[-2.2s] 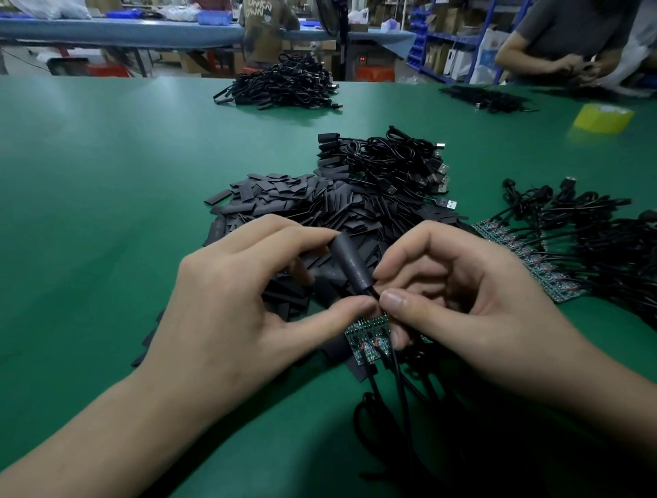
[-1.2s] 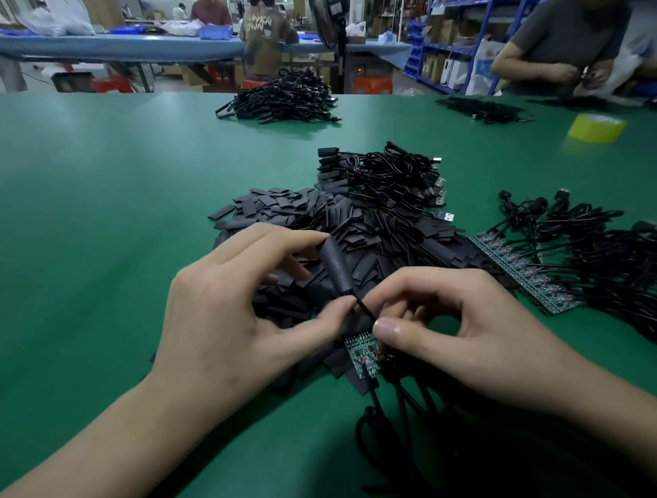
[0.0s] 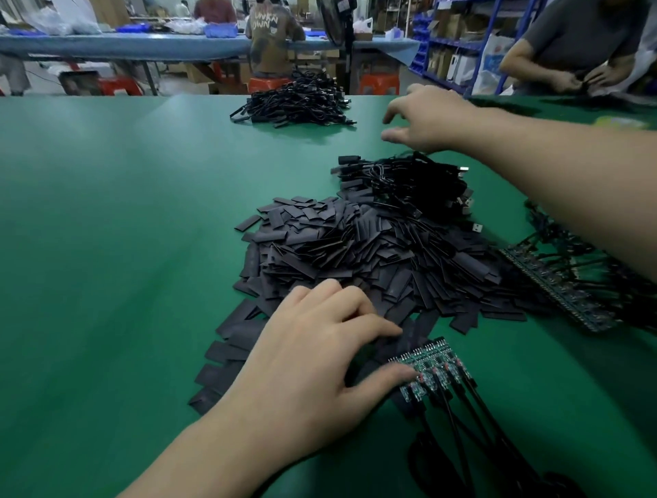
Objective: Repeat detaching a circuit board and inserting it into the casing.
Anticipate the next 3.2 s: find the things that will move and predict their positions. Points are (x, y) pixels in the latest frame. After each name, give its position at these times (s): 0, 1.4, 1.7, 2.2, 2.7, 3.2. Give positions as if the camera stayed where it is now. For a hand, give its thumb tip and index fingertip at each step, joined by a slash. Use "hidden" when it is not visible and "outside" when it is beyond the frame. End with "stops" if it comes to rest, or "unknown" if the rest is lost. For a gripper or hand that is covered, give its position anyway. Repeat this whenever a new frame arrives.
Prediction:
green circuit board strip with cables: (431, 370) (441, 333) (442, 336) (476, 332) (488, 338) (488, 338)
small circuit board with black cable: hidden hidden hidden (409, 334) (405, 311) (640, 122)
left hand: (423, 367)/(400, 333) (431, 364)/(412, 354) (421, 363)/(406, 355) (423, 347)/(410, 338) (419, 326)/(406, 303) (412, 393)/(410, 370)
right hand: (379, 134)/(387, 121) (418, 342)/(422, 345) (427, 345)/(422, 345) (455, 339)/(446, 339) (420, 341)/(411, 333) (620, 164)/(561, 198)

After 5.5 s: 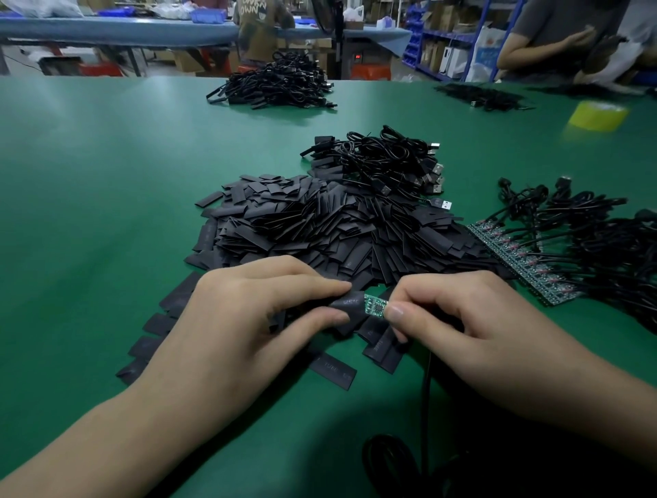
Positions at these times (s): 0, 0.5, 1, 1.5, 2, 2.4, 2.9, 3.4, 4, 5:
green circuit board strip with cables: (430, 304) (430, 304) (430, 304) (430, 304) (430, 304) (430, 304) (430, 304) (430, 304) (430, 304) (412, 305)
small circuit board with black cable: (376, 306) (372, 305) (360, 310) (353, 296) (351, 267) (350, 268) (351, 275) (322, 250) (351, 102) hidden
black sleeve casing: (345, 305) (342, 306) (346, 309) (343, 295) (345, 264) (347, 265) (349, 273) (319, 247) (348, 102) hidden
left hand: (353, 306)/(347, 297) (363, 319)/(363, 294) (367, 323)/(369, 299) (359, 301)/(360, 276) (365, 289)/(348, 232) (384, 304)/(355, 226) (377, 304)/(352, 239) (348, 277)/(325, 208) (391, 347)/(345, 215) (388, 324)/(328, 303)
right hand: (383, 304)/(399, 339) (378, 316)/(377, 307) (379, 315)/(380, 316) (382, 308)/(379, 328) (393, 286)/(394, 298) (390, 298)/(379, 305) (388, 306)/(374, 304) (377, 329)/(372, 304) (396, 118)/(394, 103) (395, 295)/(396, 280)

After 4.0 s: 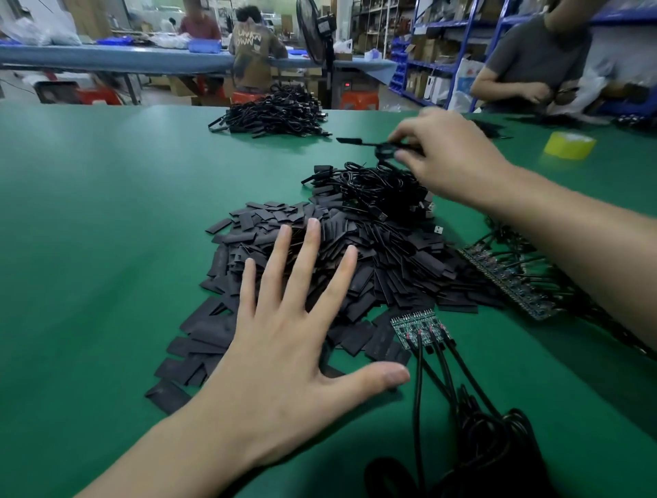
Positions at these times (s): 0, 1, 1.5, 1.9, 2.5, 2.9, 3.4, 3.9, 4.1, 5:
green circuit board strip with cables: (421, 331) (417, 325) (389, 312) (389, 312) (433, 298) (488, 281) (442, 313) (403, 340) stops
small circuit board with black cable: hidden hidden hidden hidden (357, 311) (347, 299) (348, 290) (509, 148) (415, 231) (444, 197)
black sleeve casing: hidden hidden hidden hidden hidden hidden hidden hidden (360, 340) (345, 302)
left hand: (400, 363)/(355, 245) (397, 342)/(342, 324) (380, 330)/(366, 342) (372, 331)/(375, 322) (367, 322)/(365, 317) (354, 306)/(344, 302) (372, 308)/(352, 277) (382, 360)/(366, 334) (363, 336)/(358, 335) (350, 312)/(350, 289)
right hand: (392, 155)/(390, 142) (399, 315)/(399, 302) (386, 317)/(374, 305) (383, 318)/(370, 311) (432, 288)/(418, 288) (459, 267)/(449, 278) (373, 320)/(360, 314) (508, 172)/(490, 203) (428, 252)/(437, 278) (462, 211)/(453, 250)

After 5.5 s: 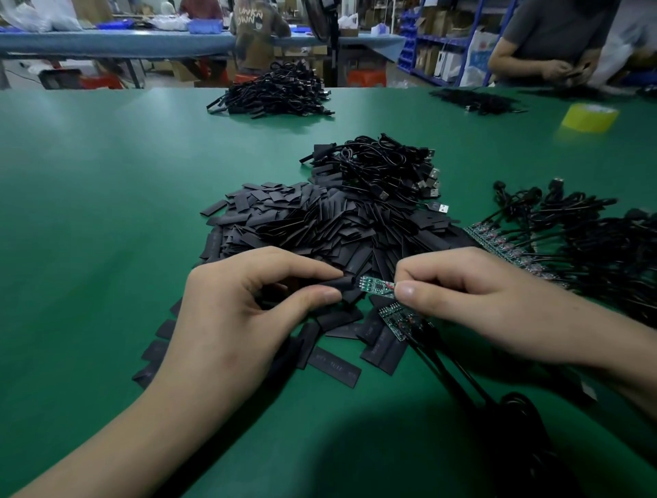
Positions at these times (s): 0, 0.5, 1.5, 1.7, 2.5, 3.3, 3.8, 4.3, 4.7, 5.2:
small circuit board with black cable: (377, 286) (381, 294) (387, 304) (381, 304) (370, 293) (347, 285) (333, 265) (335, 260) (342, 267) (325, 256)
black sleeve casing: (337, 284) (342, 294) (349, 310) (346, 305) (340, 298) (338, 284) (330, 263) (333, 258) (339, 265) (321, 254)
left hand: (340, 293)/(343, 274) (348, 306)/(345, 284) (357, 324)/(356, 297) (352, 318)/(355, 293) (354, 308)/(352, 285) (349, 291)/(349, 261) (355, 289)/(325, 224) (352, 283)/(323, 216) (355, 292)/(328, 224) (313, 258)/(294, 207)
right hand: (390, 287)/(433, 312) (392, 295)/(435, 324) (401, 297)/(446, 321) (392, 302)/(438, 326) (382, 292)/(383, 287) (378, 293)/(383, 293) (369, 278)/(373, 286) (365, 304)/(363, 301) (378, 287)/(365, 276) (385, 280)/(388, 293)

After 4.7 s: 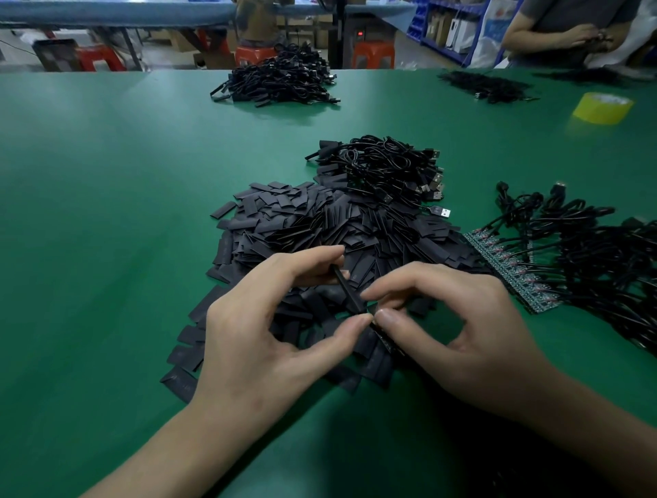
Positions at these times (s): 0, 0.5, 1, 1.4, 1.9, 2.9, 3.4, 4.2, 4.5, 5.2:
green circuit board strip with cables: (394, 335) (394, 335) (394, 335) (394, 336) (395, 319) (376, 318) (373, 325) (369, 337) stops
small circuit board with black cable: (348, 290) (332, 273) hidden hidden hidden hidden hidden hidden hidden hidden
black sleeve casing: (346, 287) (329, 270) hidden hidden hidden hidden hidden hidden hidden hidden
small circuit board with black cable: hidden hidden hidden hidden hidden (353, 311) (361, 293) (374, 271) (379, 264) (364, 280)
left hand: (360, 313)/(336, 250) (322, 279)/(304, 230) (388, 352)/(359, 251) (403, 359)/(347, 254) (399, 358)/(358, 297) (353, 314)/(358, 310) (355, 296)/(352, 283) (353, 337)/(350, 309) (330, 305)/(332, 310) (355, 315)/(347, 293)
right hand: (380, 309)/(369, 297) (387, 298)/(389, 307) (360, 122)/(368, 112) (401, 354)/(376, 312) (393, 320)/(396, 299) (375, 315)/(368, 306) (346, 330)/(348, 338) (569, 161)/(559, 195) (387, 271)/(389, 298) (380, 281)/(368, 317)

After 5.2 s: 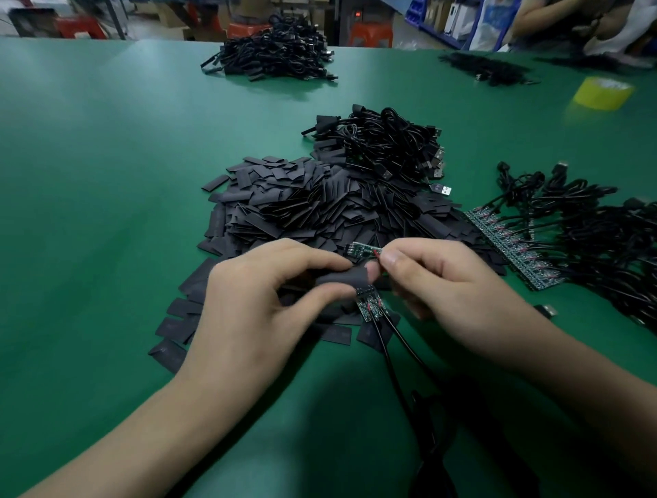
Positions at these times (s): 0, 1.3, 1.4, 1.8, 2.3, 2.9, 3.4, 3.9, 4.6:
small circuit board with black cable: (364, 251) (376, 278) (381, 277) (378, 281) (372, 272) (372, 266) (349, 264) (352, 262) (357, 265)
black sleeve casing: (344, 277) (344, 277) (347, 279) (354, 285) (348, 275) (348, 269) (343, 257) (348, 254) (354, 259)
left hand: (354, 286)/(347, 264) (346, 287)/(343, 261) (347, 290)/(344, 263) (359, 295)/(355, 269) (355, 283)/(352, 262) (350, 274)/(352, 252) (348, 280)/(337, 234) (370, 291)/(347, 212) (374, 286)/(349, 229)
right hand: (382, 251)/(368, 289) (384, 266)/(393, 318) (380, 262)/(398, 315) (381, 275)/(383, 325) (379, 278)/(380, 274) (389, 269)/(381, 268) (373, 278)/(369, 277) (378, 281)/(372, 279) (381, 283)/(375, 275)

